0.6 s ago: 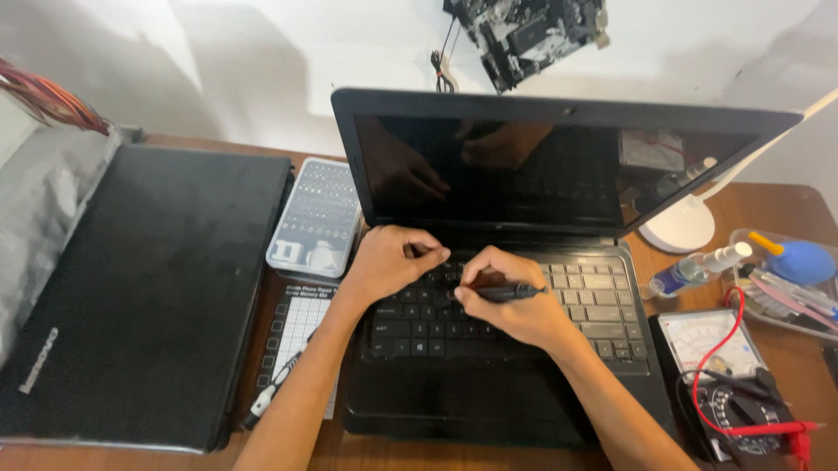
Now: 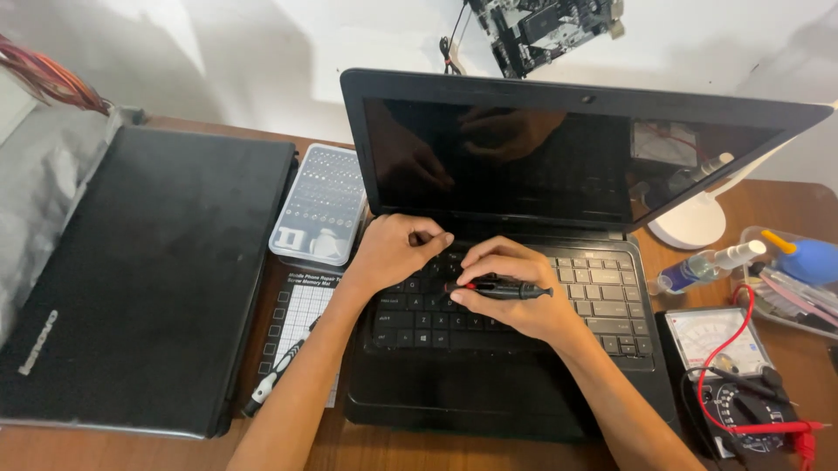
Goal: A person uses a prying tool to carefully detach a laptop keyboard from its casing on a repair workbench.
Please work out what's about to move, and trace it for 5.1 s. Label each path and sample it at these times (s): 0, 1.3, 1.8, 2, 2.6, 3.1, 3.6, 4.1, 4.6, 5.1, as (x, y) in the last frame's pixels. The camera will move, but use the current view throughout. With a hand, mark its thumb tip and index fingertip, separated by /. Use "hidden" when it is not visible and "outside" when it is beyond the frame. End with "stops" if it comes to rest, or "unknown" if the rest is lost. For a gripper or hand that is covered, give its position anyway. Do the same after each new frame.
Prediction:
black pen-shaped prying tool with red button: (498, 289) (516, 279) (526, 261) (528, 260) (508, 275) (530, 260) (527, 248) (537, 262) (503, 275) (465, 292)
left hand: (447, 236)/(450, 243) (448, 235)/(452, 240) (448, 236)/(450, 240) (449, 240)/(450, 242) (446, 236)/(451, 243) (445, 237)/(450, 241) (447, 238)/(449, 240) (445, 236)/(450, 240) (446, 237)/(450, 240) (422, 198)/(450, 244)
right hand: (454, 291)/(460, 283) (467, 268)/(483, 272) (489, 240)/(494, 264) (496, 237)/(509, 271) (471, 261)/(480, 287) (513, 232)/(519, 277) (500, 237)/(526, 278) (506, 241)/(520, 272) (461, 282)/(479, 265) (452, 311)/(453, 281)

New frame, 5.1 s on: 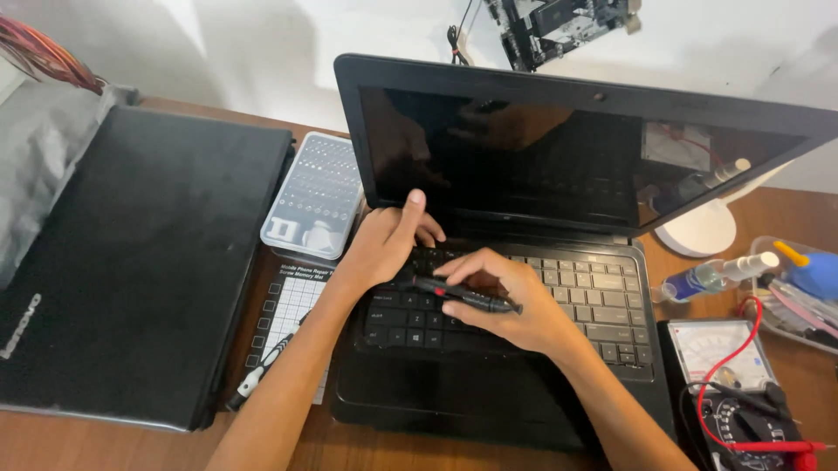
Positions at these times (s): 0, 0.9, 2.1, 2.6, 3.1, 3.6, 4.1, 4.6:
black pen-shaped prying tool with red button: (458, 293) (456, 289) (458, 264) (451, 268) (451, 284) (455, 278) (447, 283) (435, 294)
left hand: (418, 193)/(446, 241) (424, 210)/(446, 238) (431, 212)/(447, 236) (429, 215)/(447, 237) (430, 215)/(449, 239) (425, 212)/(445, 238) stops
right hand: (444, 312)/(446, 281) (448, 313)/(453, 280) (472, 277)/(466, 251) (468, 284)/(457, 256) (464, 284)/(454, 267) (466, 288)/(460, 261) (461, 286)/(448, 275) (448, 298)/(435, 282)

